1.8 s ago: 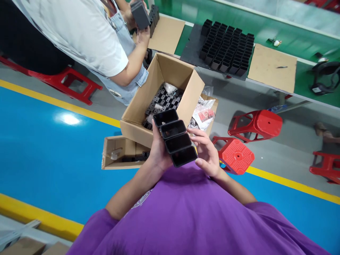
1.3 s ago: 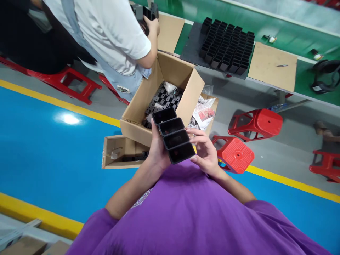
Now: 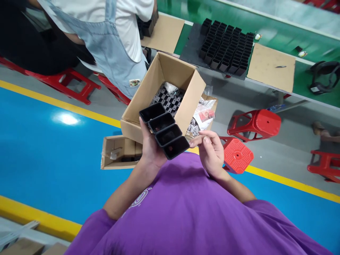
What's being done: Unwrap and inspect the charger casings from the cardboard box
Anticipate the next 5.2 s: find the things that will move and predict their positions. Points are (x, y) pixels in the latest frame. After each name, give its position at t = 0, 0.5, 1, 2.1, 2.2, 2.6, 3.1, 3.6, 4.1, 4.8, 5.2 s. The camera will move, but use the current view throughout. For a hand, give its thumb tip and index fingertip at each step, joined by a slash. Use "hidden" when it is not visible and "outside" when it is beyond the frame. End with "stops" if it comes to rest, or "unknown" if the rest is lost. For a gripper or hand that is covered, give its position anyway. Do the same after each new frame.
row of four black charger casings: (164, 131) (162, 131) (165, 131) (171, 130) (171, 131) (174, 131) (176, 131) (179, 134) (184, 139) (188, 141) (187, 167)
right hand: (205, 140)/(200, 134) (204, 139)/(198, 134) (178, 165)/(188, 135) (178, 160)/(193, 135) (178, 161)/(193, 135) (181, 163)/(195, 135) (183, 160)/(197, 140) (190, 151)/(198, 138) (187, 145)/(198, 138) (202, 150)/(202, 141) (209, 175)/(205, 170)

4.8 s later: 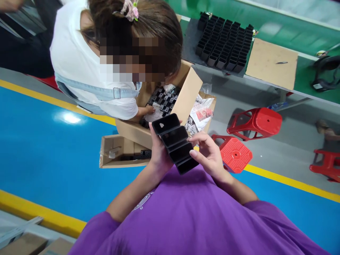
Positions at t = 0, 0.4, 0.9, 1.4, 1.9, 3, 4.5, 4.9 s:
row of four black charger casings: (176, 143) (175, 170) (176, 208) (223, 196) (284, 176) (268, 146) (247, 129) (249, 127)
left hand: (150, 124)/(182, 123) (152, 145)/(182, 148) (149, 169)/(183, 180) (193, 157)/(229, 174) (250, 145)/(284, 162) (248, 125)/(285, 135) (227, 108)/(259, 111) (227, 107)/(259, 109)
right hand: (190, 152)/(190, 143) (196, 179)/(193, 173) (195, 216)/(191, 201) (240, 204)/(241, 191) (314, 185)/(304, 166) (311, 162)/(316, 153) (272, 149)/(279, 141) (269, 149)/(276, 138)

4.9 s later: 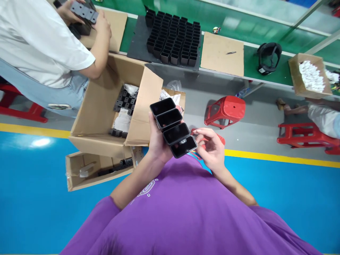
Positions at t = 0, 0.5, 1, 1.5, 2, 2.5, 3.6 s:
row of four black charger casings: (173, 127) (173, 126) (174, 127) (173, 131) (173, 133) (169, 138) (139, 127)
left hand: (152, 112)/(178, 109) (157, 114)/(179, 109) (152, 114)/(177, 111) (146, 115)/(176, 111) (146, 116)/(177, 113) (143, 117)/(175, 121) (125, 113)/(149, 112)
right hand: (197, 144)/(195, 134) (196, 145)/(194, 135) (197, 145)/(195, 137) (197, 148)/(194, 139) (196, 146)/(193, 140) (181, 159)/(181, 128) (139, 135)/(127, 114)

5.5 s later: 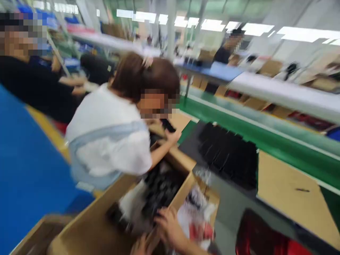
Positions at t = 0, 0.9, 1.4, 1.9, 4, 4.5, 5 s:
bunch of five dark charger casings: hidden hidden (148, 226) (152, 217) (151, 215) (151, 212) outside
right hand: (159, 230)/(155, 220) (168, 232)/(164, 225) (150, 228)/(149, 217) (151, 220)/(154, 210) (153, 218)/(152, 220) (154, 216)/(152, 213) outside

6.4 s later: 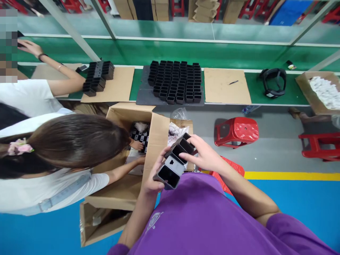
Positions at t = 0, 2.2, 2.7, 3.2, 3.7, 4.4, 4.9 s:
bunch of five dark charger casings: (176, 162) (229, 148) (229, 152) (235, 158) (237, 159) (240, 157) (235, 154)
left hand: (163, 185)/(169, 147) (199, 131)/(203, 138) (192, 137)/(211, 137) (227, 177)/(229, 144) (227, 176)/(232, 147) (226, 172)/(232, 143) (224, 170)/(229, 141)

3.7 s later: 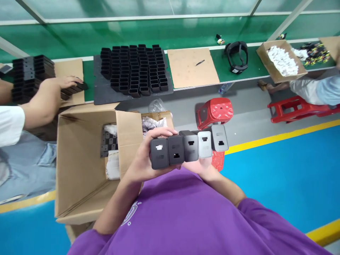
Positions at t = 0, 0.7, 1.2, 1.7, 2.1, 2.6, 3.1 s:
bunch of five dark charger casings: (190, 147) (189, 145) (185, 143) (182, 140) (181, 138) (184, 143) (182, 138)
left hand: (178, 167)/(172, 137) (176, 164)/(171, 133) (174, 162)/(169, 132) (173, 162)/(165, 128) (173, 159)/(164, 126) (177, 167)/(164, 134) (179, 164)/(162, 129)
right hand: (198, 132)/(180, 137) (202, 132)/(177, 139) (197, 130)/(179, 145) (195, 128)/(174, 134) (200, 128)/(176, 132) (204, 130)/(176, 136) (206, 127)/(176, 128)

